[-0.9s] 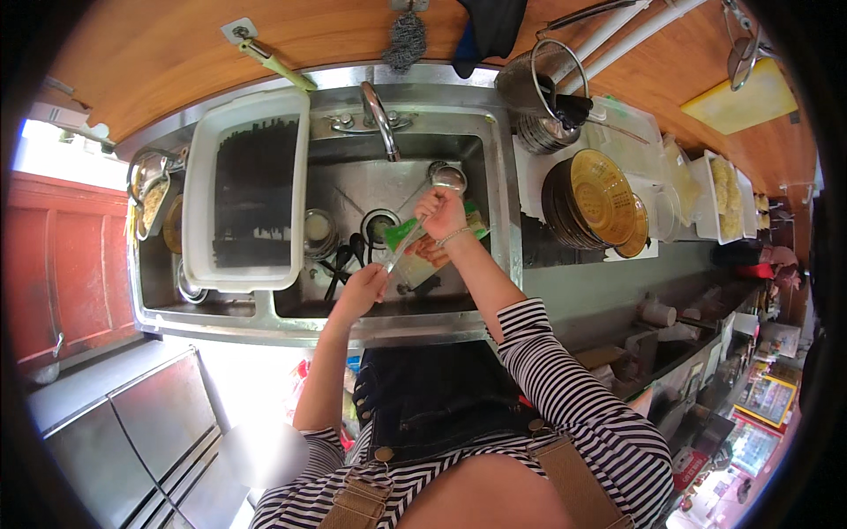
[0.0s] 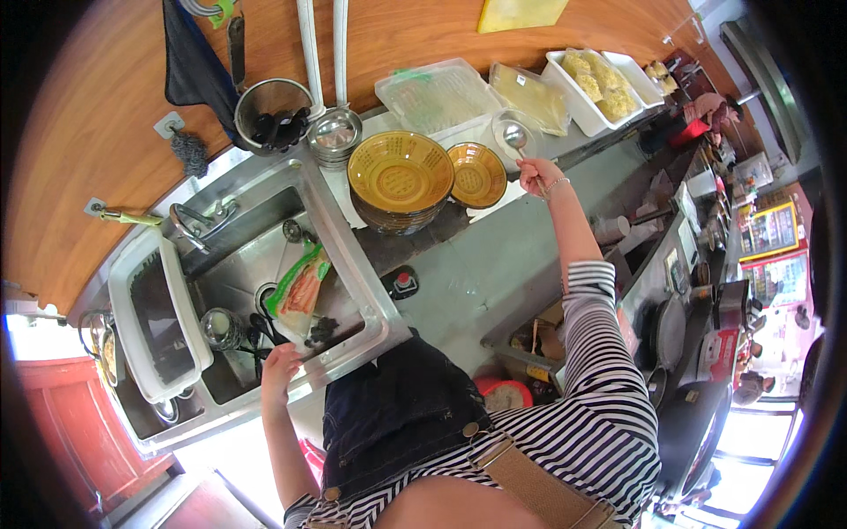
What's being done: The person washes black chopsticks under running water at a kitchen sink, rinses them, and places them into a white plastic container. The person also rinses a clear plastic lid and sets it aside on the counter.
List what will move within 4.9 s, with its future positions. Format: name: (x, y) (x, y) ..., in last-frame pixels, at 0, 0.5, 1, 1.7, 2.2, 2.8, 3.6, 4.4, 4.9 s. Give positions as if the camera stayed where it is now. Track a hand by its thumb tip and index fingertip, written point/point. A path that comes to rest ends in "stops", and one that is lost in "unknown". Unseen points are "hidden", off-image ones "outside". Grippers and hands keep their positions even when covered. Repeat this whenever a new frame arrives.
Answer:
green plastic food packet: (299, 290) (299, 290) (299, 290) (279, 308) (293, 291) (270, 273) stops
short steel spoon: (308, 239) (308, 239) (308, 239) (308, 239) (308, 239) (325, 247) (245, 275) (254, 274) (245, 268)
left hand: (289, 352)/(293, 347) (282, 377)/(284, 375) (289, 336)/(290, 335) (319, 338)/(320, 340) (294, 341)/(293, 338) (262, 322)/(261, 317) (198, 240)/(195, 238) (241, 249)/(248, 253) (257, 303)/(256, 308)
right hand: (523, 158)/(518, 161) (561, 175)/(539, 178) (445, 254)/(441, 253) (305, 320)/(302, 315) (303, 286)/(305, 282) (326, 264)/(335, 264) (259, 284)/(262, 284) (261, 274)/(262, 273) (224, 239)/(226, 244)

